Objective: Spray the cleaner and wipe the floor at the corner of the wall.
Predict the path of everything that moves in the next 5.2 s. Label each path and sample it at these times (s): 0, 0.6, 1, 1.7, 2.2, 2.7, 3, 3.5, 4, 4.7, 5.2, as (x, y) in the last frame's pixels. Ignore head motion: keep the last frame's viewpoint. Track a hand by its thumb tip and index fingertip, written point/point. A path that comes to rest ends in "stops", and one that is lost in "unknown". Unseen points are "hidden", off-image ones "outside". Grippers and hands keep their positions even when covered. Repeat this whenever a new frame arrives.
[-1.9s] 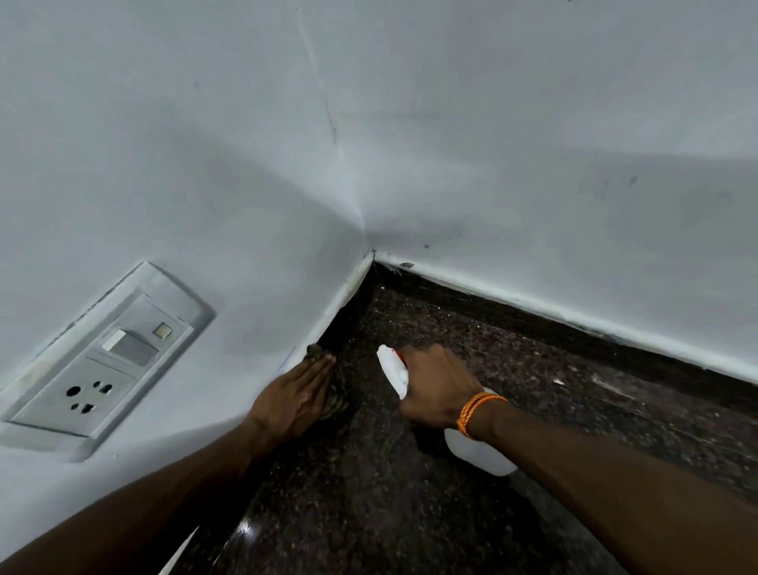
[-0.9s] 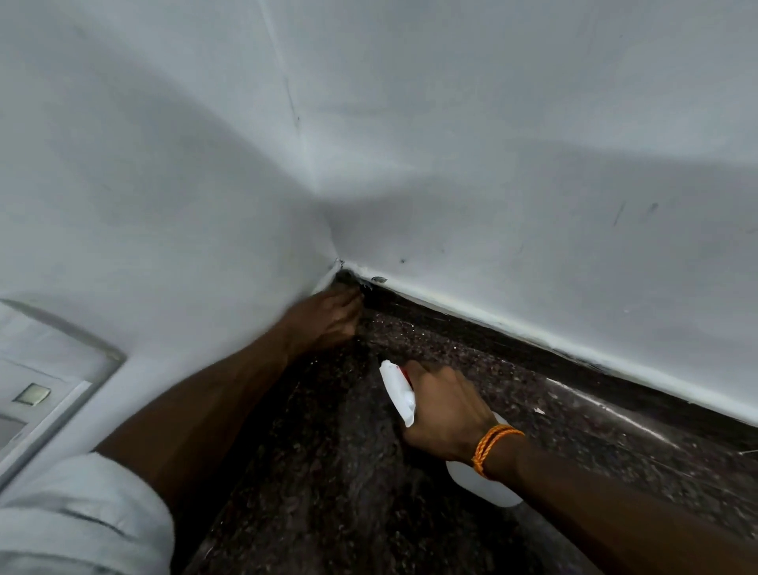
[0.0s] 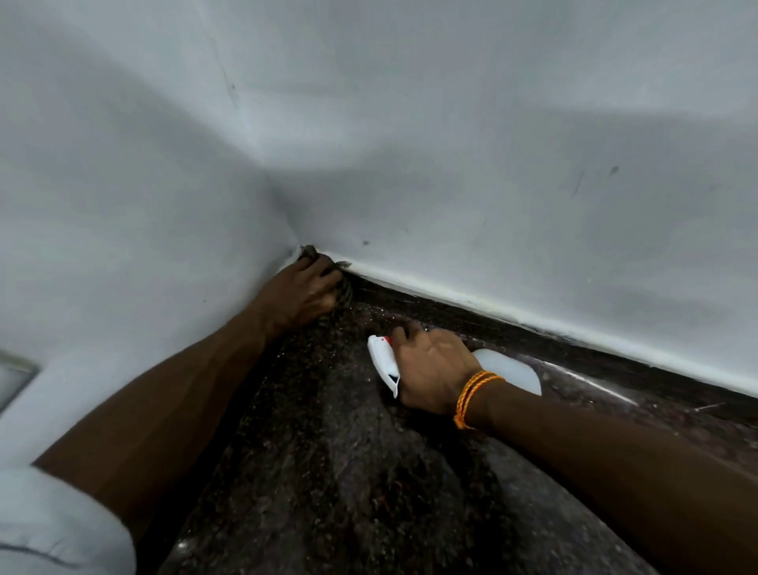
white spray bottle: (488, 368) (538, 384) (607, 411) (604, 428) (630, 436) (700, 490) (748, 494) outside outside outside outside
green checkered cloth: (334, 281) (394, 304) (385, 314) (332, 280) (440, 323) (545, 358) (485, 351) (556, 369) (576, 376) (527, 365) (667, 402)
left hand: (329, 284)/(323, 286) (378, 309)/(380, 307) (369, 318)/(366, 312) (332, 302)/(322, 297) (417, 336)/(415, 330) (508, 352)/(510, 355) (465, 341)/(455, 344) (517, 358)/(522, 362) (536, 369)/(543, 361) (506, 364)/(490, 355) (613, 400)/(622, 390)
right hand: (390, 375)/(398, 337) (432, 386)/(440, 350) (484, 396)/(497, 358) (483, 409)/(495, 366) (509, 414)/(519, 377) (565, 453)/(575, 415) (594, 460)/(613, 408) (621, 470)/(631, 423) (668, 518)/(675, 470) (722, 510)/(733, 464) (731, 525)/(743, 483)

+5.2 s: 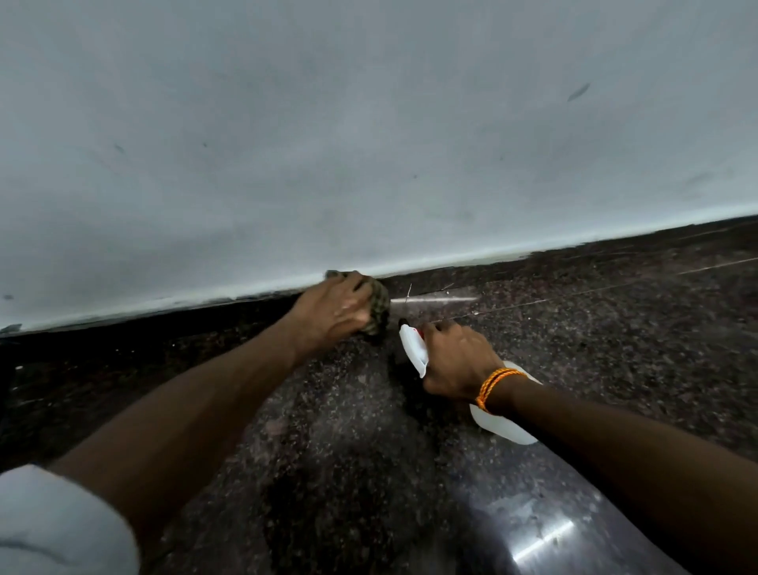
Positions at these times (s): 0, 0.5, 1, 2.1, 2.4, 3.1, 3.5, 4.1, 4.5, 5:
white spray bottle: (489, 416) (534, 418) (465, 403) (487, 400) (526, 397) (520, 400) (563, 398) (578, 387) (568, 384) (588, 381)
green checkered cloth: (372, 303) (335, 316) (376, 305) (404, 301) (500, 286) (446, 296) (494, 293) (446, 295) (529, 276) (523, 284)
left hand: (340, 322)/(340, 311) (318, 319)/(305, 317) (365, 309)/(346, 310) (385, 299)/(368, 300) (484, 290)/(470, 291) (424, 290)/(410, 289) (461, 291)/(467, 286) (432, 288)/(414, 283) (515, 278)/(497, 277) (503, 279)/(494, 274)
right hand: (421, 367)/(427, 334) (474, 353)/(477, 323) (469, 336)/(465, 335) (488, 335)/(477, 331) (529, 333)/(517, 335) (517, 337)/(505, 337) (558, 329)/(555, 333) (575, 320)/(575, 313) (568, 324)/(566, 320) (583, 318)/(573, 315)

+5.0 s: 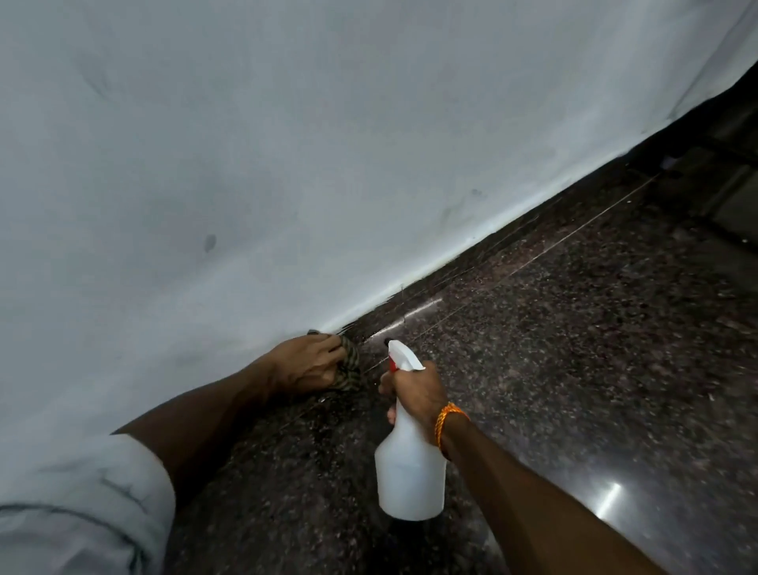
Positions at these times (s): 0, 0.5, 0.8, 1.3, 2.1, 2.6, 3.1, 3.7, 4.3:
white spray bottle: (409, 451) (437, 416) (443, 422) (457, 408) (479, 400) (500, 389) (496, 379) (520, 360) (578, 321)
green checkered cloth: (343, 362) (364, 351) (362, 352) (341, 367) (376, 344) (414, 321) (438, 304) (455, 296) (469, 276)
left hand: (320, 366)/(310, 365) (353, 370)/(344, 364) (353, 357)/(335, 361) (331, 370)/(313, 377) (361, 353)/(342, 358) (399, 329)/(385, 332) (424, 300)/(407, 306) (440, 284)/(428, 291) (449, 284)/(443, 283)
right hand: (385, 388)/(387, 381) (411, 358)/(412, 355) (416, 360)/(418, 358) (436, 352)/(436, 352) (457, 339)/(456, 340) (478, 329)/(473, 331) (482, 326)/(480, 328) (510, 307)/(518, 305) (551, 266)/(550, 264)

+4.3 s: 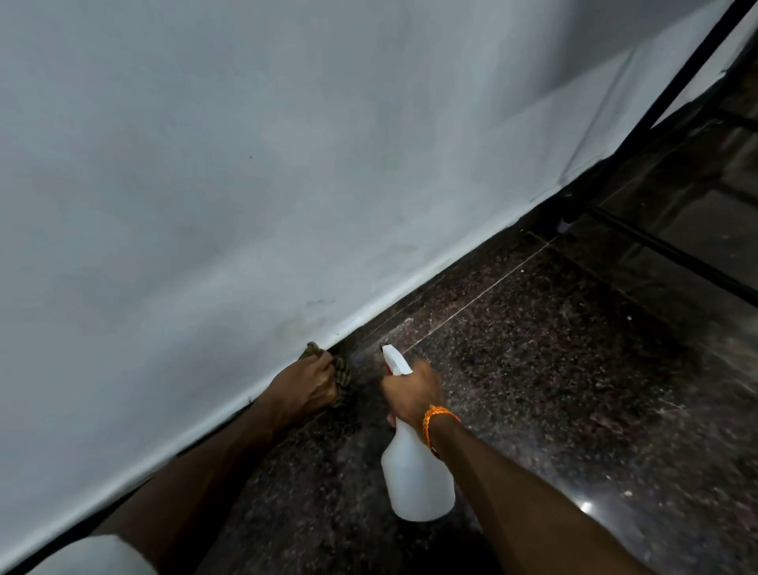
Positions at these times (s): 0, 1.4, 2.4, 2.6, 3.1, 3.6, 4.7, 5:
white spray bottle: (412, 454) (440, 412) (486, 415) (474, 399) (506, 377) (513, 359) (548, 354) (547, 356)
green checkered cloth: (334, 375) (379, 342) (434, 302) (397, 337) (440, 300) (416, 319) (512, 250) (461, 292)
left hand: (312, 385)/(302, 387) (358, 342)/(346, 349) (436, 312)/(415, 309) (381, 341)/(367, 347) (424, 315)/(419, 311) (405, 315)/(390, 322) (502, 257)/(501, 255) (447, 293)/(441, 290)
right hand: (392, 386)/(394, 381) (425, 348)/(426, 348) (469, 356)/(469, 352) (457, 342)/(458, 340) (492, 318)/(492, 317) (494, 302)/(488, 306) (538, 300)/(535, 303) (530, 301)/(527, 302)

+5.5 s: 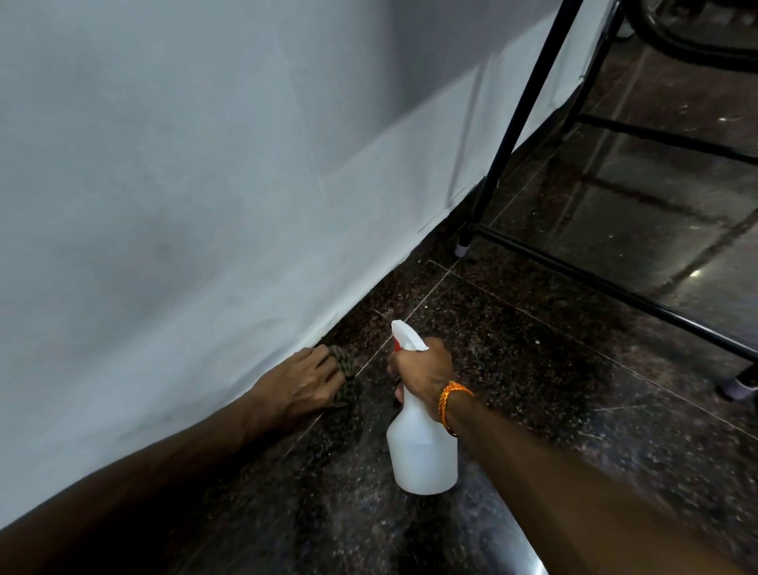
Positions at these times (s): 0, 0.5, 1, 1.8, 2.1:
white spray bottle: (419, 428) (444, 446) (442, 432) (404, 474) (421, 476)
green checkered cloth: (341, 373) (392, 297) (393, 298) (321, 381) (359, 330)
left hand: (328, 380)/(322, 376) (382, 306)/(388, 294) (378, 316)/(373, 311) (296, 393)/(284, 392) (336, 348)/(325, 351)
right hand: (399, 364)/(395, 362) (423, 376)/(423, 375) (422, 364)/(418, 366) (373, 408)/(368, 402) (388, 412)/(386, 404)

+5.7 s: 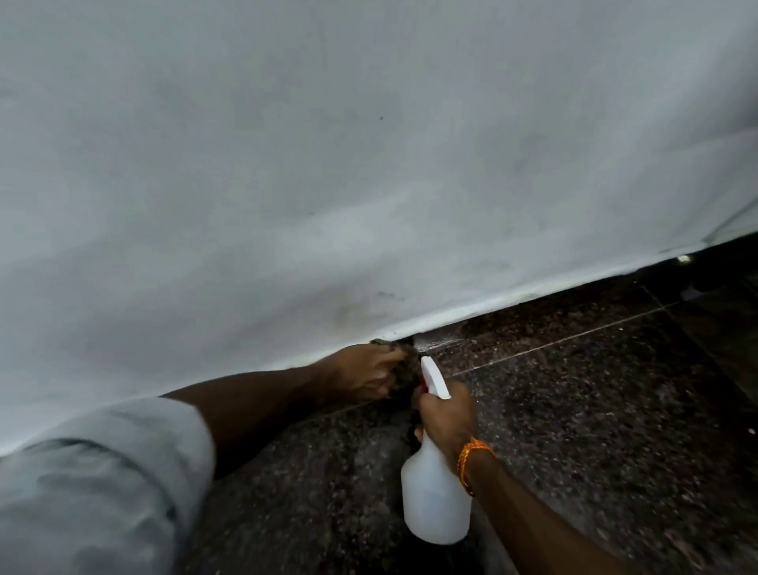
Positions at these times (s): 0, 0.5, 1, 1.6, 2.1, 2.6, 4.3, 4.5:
white spray bottle: (434, 474) (413, 479) (368, 535) (283, 523) (328, 534) (296, 545) outside outside
green checkered cloth: hidden hidden (262, 410) (254, 402) (339, 384) (293, 404) (131, 446) (170, 435)
right hand: (423, 399)/(419, 403) (398, 406)/(396, 410) (359, 441)/(352, 447) (288, 441)/(283, 445) (330, 448)/(336, 444) (296, 460)/(301, 454) (218, 494)/(217, 505) (212, 488)/(215, 490)

